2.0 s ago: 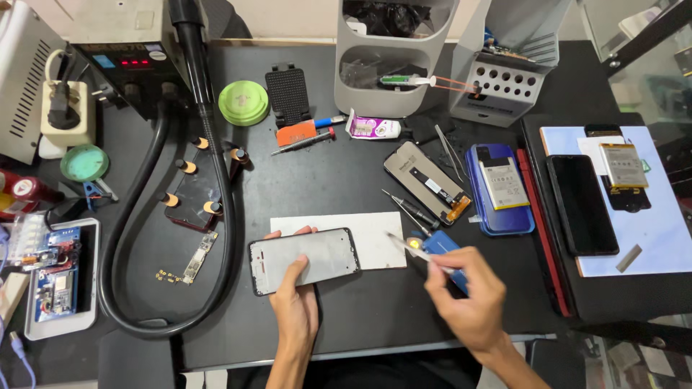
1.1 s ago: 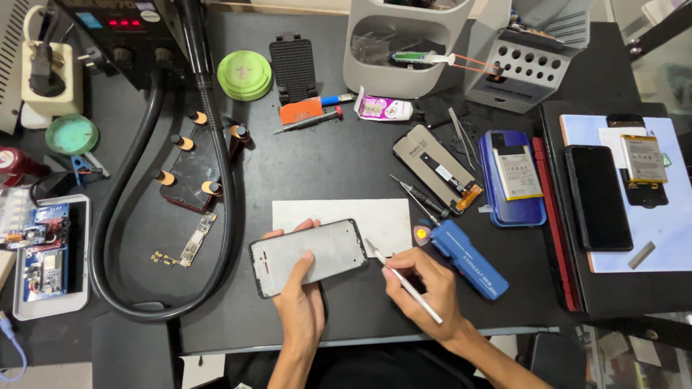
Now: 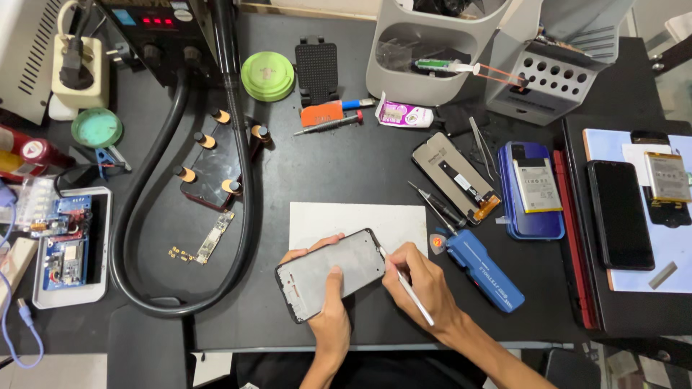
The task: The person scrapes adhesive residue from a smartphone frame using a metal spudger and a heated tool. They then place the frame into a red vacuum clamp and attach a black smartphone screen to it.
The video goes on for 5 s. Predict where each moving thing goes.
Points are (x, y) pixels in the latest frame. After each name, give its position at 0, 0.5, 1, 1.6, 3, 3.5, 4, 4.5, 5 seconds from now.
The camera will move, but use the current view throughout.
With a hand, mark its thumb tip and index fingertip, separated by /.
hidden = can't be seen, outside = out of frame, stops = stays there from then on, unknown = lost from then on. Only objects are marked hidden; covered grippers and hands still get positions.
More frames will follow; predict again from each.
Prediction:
metal spudger: (405, 285) (407, 285) (402, 270) (421, 281) (410, 280) (402, 281) (404, 283) (400, 276) (395, 282)
left hand: (337, 270)/(309, 249) (333, 267)/(306, 246) (330, 264)/(299, 242) (329, 263)/(298, 241) (337, 270)/(309, 250) (337, 269)/(309, 249) (334, 268)/(306, 247) (326, 263)/(299, 241) (324, 265)/(298, 245)
right hand: (386, 265)/(395, 264) (384, 264)/(393, 262) (387, 262)/(392, 249) (404, 272)/(405, 263) (387, 263)/(397, 260) (381, 260)/(390, 258) (380, 262)/(390, 258) (378, 259)/(386, 256) (373, 273)/(381, 266)

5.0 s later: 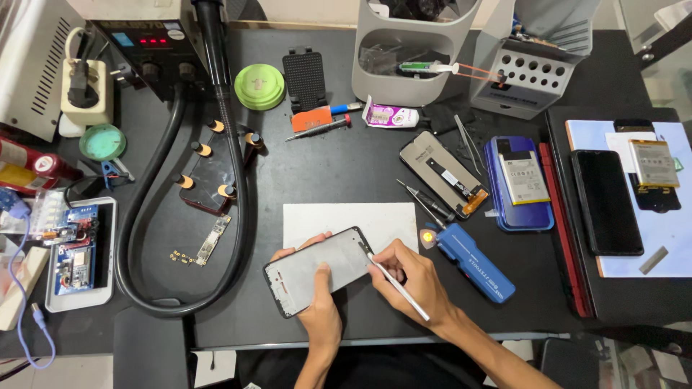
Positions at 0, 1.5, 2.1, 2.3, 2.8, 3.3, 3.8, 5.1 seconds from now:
metal spudger: (394, 281) (399, 270) (403, 255) (403, 268) (405, 277) (401, 279) (400, 273) (401, 271)
left hand: (323, 266)/(296, 248) (318, 262)/(291, 238) (319, 263)/(292, 239) (329, 265)/(301, 243) (335, 269)/(307, 247) (336, 269)/(309, 250) (331, 268)/(303, 247) (310, 259)/(288, 232)
right hand: (372, 273)/(380, 266) (373, 255)/(382, 252) (380, 246)/(386, 240) (380, 256)/(387, 250) (379, 264)/(388, 259) (376, 264)/(384, 257) (374, 260)/(383, 255) (380, 262)/(385, 253)

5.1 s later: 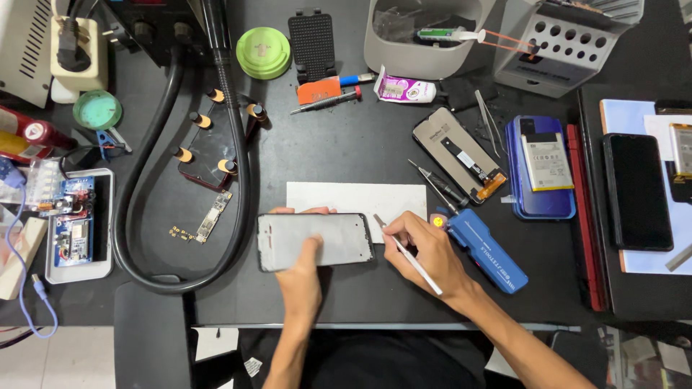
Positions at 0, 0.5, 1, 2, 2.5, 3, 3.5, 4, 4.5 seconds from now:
smartphone frame: (315, 241) (325, 260) (320, 252) (308, 216) (324, 232) (320, 207) (316, 192) (318, 184) (313, 199)
metal spudger: (408, 254) (408, 265) (406, 265) (408, 242) (407, 263) (399, 263) (395, 262) (399, 255) (392, 270)
left hand: (315, 238)/(293, 209) (332, 254)/(304, 230) (325, 246)/(298, 219) (309, 217)/(304, 182) (328, 235)/(317, 201) (333, 197)/(336, 188) (324, 177)/(334, 178) (327, 171)/(337, 173) (319, 186)/(331, 185)
right hand: (387, 244)/(392, 235) (379, 247)/(388, 240) (378, 246)/(387, 240) (386, 231)/(388, 224) (382, 250)/(392, 246) (374, 248)/(385, 245) (374, 245)/(382, 238) (378, 241)/(382, 233) (369, 255)/(379, 245)

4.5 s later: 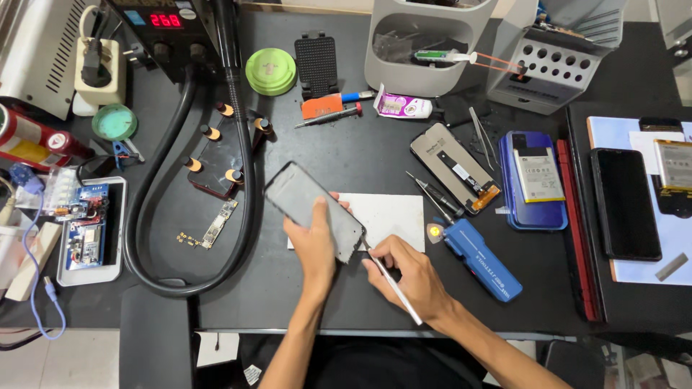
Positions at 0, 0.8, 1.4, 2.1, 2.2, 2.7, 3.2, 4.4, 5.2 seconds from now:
smartphone frame: (315, 211) (317, 231) (319, 204) (323, 203) (322, 204) (324, 205) (322, 214) (328, 200) (326, 203)
metal spudger: (391, 281) (396, 280) (395, 279) (394, 278) (393, 280) (394, 275) (408, 279) (402, 277) (396, 275)
left hand: (321, 197)/(332, 197) (327, 221)/(310, 200) (330, 193)/(341, 192) (332, 192)/(340, 191) (333, 193)/(340, 191) (334, 193)/(343, 193) (332, 200)/(341, 199) (338, 189)/(348, 190) (335, 191)/(345, 193)
right hand: (369, 266)/(379, 256) (372, 262)/(381, 256) (375, 260)/(379, 252) (375, 258)/(380, 252) (374, 261)/(380, 253) (372, 257)/(376, 249) (383, 263)/(393, 255) (379, 261)/(385, 255) (375, 258)/(382, 255)

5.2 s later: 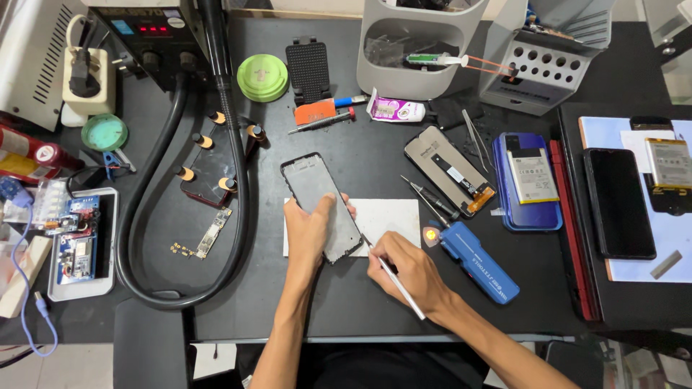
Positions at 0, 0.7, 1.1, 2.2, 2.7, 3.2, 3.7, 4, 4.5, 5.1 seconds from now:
smartphone frame: (321, 207) (316, 213) (305, 209) (336, 227) (299, 235) (314, 246) (317, 248) (310, 225) (308, 213) (306, 213)
metal spudger: (394, 278) (389, 265) (388, 268) (424, 269) (406, 254) (395, 267) (394, 267) (396, 266) (397, 266) (392, 269)
left hand: (331, 196)/(340, 197) (326, 202)/(334, 199) (305, 194)/(305, 173) (380, 245)/(349, 200) (319, 239)/(297, 204) (332, 237)/(308, 211) (335, 240)/(311, 215) (328, 226)/(313, 198) (324, 221)/(318, 189) (321, 220)/(317, 189)
right hand: (372, 262)/(379, 258) (366, 250)/(373, 241) (362, 259)/(368, 244) (384, 255)/(384, 243) (387, 236)/(380, 228) (374, 257)/(383, 249) (374, 257)/(381, 251) (377, 255)/(383, 250) (377, 255)/(380, 248) (372, 257)/(377, 251)

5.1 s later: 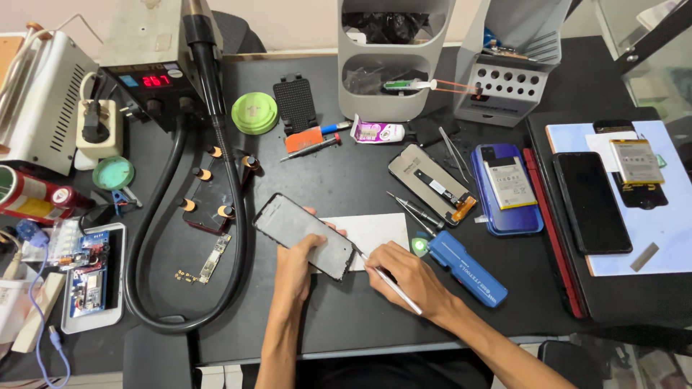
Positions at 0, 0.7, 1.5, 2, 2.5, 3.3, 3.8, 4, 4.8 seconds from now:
smartphone frame: (304, 236) (305, 240) (321, 260) (326, 258) (329, 258) (348, 281) (326, 280) (321, 260) (326, 258)
metal spudger: (389, 283) (379, 276) (392, 276) (391, 295) (391, 292) (387, 269) (384, 274) (396, 264) (402, 256)
left hand: (319, 241)/(313, 212) (318, 245)/(321, 217) (321, 249)/(336, 220) (324, 244)/(338, 220) (326, 245)/(339, 222) (348, 264)/(353, 260) (332, 264)/(354, 253) (322, 247)/(343, 226) (322, 234)/(344, 201)
right hand: (370, 273)/(373, 267) (356, 269)/(362, 261) (374, 268)/(377, 255) (369, 281)/(376, 273) (368, 280)/(375, 272) (367, 255)/(371, 249) (368, 262)/(370, 256) (377, 249)/(378, 234) (387, 248)/(385, 235)

